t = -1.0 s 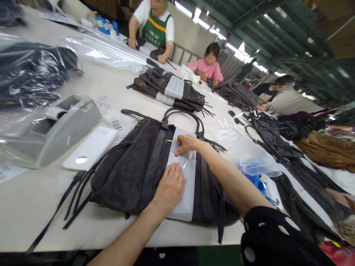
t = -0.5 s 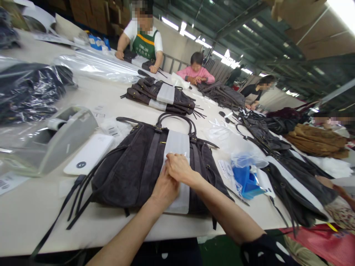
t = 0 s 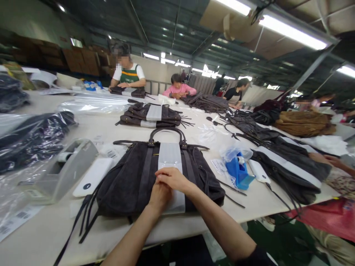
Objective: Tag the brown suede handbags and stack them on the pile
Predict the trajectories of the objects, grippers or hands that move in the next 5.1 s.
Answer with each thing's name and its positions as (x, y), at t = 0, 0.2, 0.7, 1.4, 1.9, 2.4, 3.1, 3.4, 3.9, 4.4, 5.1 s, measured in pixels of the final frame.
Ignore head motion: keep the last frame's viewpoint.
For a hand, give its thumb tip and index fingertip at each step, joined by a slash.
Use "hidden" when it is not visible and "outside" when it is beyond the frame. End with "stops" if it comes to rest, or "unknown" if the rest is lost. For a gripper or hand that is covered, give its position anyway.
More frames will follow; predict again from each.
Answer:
dark brown suede handbag with white band: (164, 176) (165, 177) (164, 180) (169, 180) (167, 164) (170, 157) (171, 163) (168, 164) (166, 160) (169, 163) (174, 179)
small white tie strip: hidden hidden hidden hidden hidden hidden hidden hidden (200, 128) (199, 113) (177, 145)
right hand: (162, 173)/(159, 172) (194, 178)/(195, 174) (206, 186)/(208, 188) (169, 160)/(168, 154) (164, 166)/(164, 162) (165, 164)/(166, 158) (185, 141)/(186, 148) (198, 127)/(198, 128) (200, 129)/(200, 129) (199, 112)/(197, 112) (173, 152)/(176, 148)

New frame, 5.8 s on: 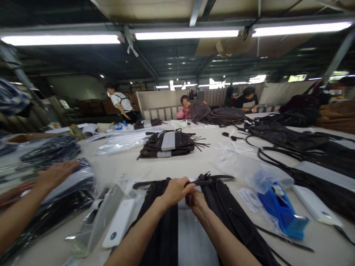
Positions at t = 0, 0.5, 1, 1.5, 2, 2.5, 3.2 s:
dark brown suede handbag with white band: (191, 225) (189, 230) (196, 232) (197, 233) (195, 237) stops
small white tie strip: (190, 188) (191, 193) (182, 174) (188, 195) (185, 179) (186, 183) (186, 188)
left hand: (193, 184)/(189, 187) (195, 188)/(191, 190) (190, 182)/(183, 175) (189, 178)/(183, 183) (184, 178)/(186, 173) (183, 182)/(188, 177) (184, 184)/(186, 182)
right hand: (185, 188)/(189, 190) (187, 187)/(191, 191) (189, 187)/(190, 186) (192, 197)/(191, 193) (186, 182)/(189, 192) (187, 183)/(192, 191) (189, 180)/(187, 182)

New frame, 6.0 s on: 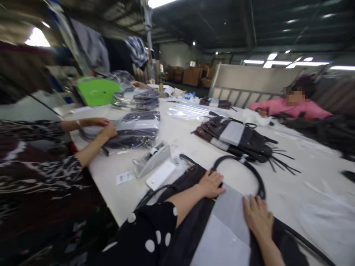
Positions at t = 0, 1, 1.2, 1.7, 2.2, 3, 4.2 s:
dark brown suede handbag with white band: (225, 225) (220, 254) (220, 257) (219, 256) (219, 257) (217, 260) (192, 249)
left hand: (228, 191)/(224, 178) (184, 197)/(180, 191) (185, 198)/(182, 194) (173, 199)/(170, 188) (151, 210)/(153, 206) (153, 250)/(158, 235) (151, 223)/(167, 218)
right hand: (243, 201)/(246, 194) outside outside outside outside outside/(200, 265) (179, 211)/(171, 210)

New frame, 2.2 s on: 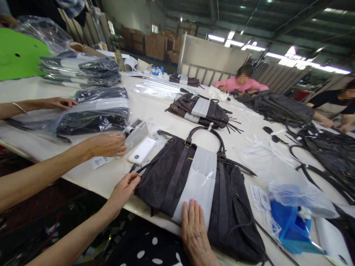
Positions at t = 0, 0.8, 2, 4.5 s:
dark brown suede handbag with white band: (197, 188) (196, 189) (180, 187) (195, 186)
left hand: (140, 177)/(140, 176) (149, 202)/(150, 192) (143, 185)/(156, 178) (166, 186)/(165, 169)
right hand: (186, 222)/(184, 202) (191, 218)/(186, 196) (165, 169)/(159, 170) (155, 178)/(153, 167)

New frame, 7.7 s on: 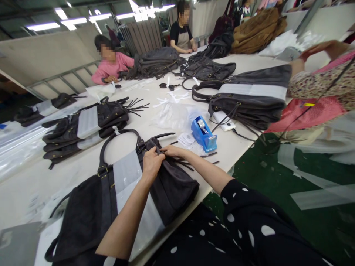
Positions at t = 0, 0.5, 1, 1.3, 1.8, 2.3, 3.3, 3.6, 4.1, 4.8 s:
dark brown suede handbag with white band: (128, 199) (127, 200) (126, 196) (127, 194) (127, 197) (127, 200) (122, 207) (123, 211) (125, 213) (129, 209)
right hand: (165, 156)/(158, 157) (166, 158)/(164, 158) (173, 172)/(171, 171) (175, 176)/(177, 176) (181, 186)/(180, 189) (183, 183)/(184, 186) (186, 190)/(190, 189) (193, 197)/(199, 195) (162, 187)/(157, 173) (172, 194)/(169, 178)

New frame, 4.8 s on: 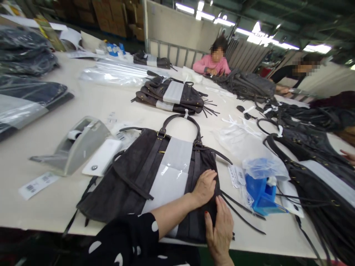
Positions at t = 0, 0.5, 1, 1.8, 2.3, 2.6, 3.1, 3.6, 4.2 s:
dark brown suede handbag with white band: (164, 183) (165, 188) (167, 187) (171, 160) (280, 52) (191, 152) (185, 158) (187, 169) (186, 176)
left hand: (215, 182)/(218, 174) (140, 223)/(142, 233) (152, 214)/(150, 209) (171, 166)/(162, 154) (234, 124)/(243, 116) (201, 164)/(206, 167) (202, 179)/(204, 179) (189, 212)/(197, 196) (145, 170)/(144, 158)
right hand: (208, 215)/(217, 199) (199, 229)/(197, 211) (198, 235)/(200, 212) (187, 215)/(198, 190) (152, 135)/(168, 125) unknown

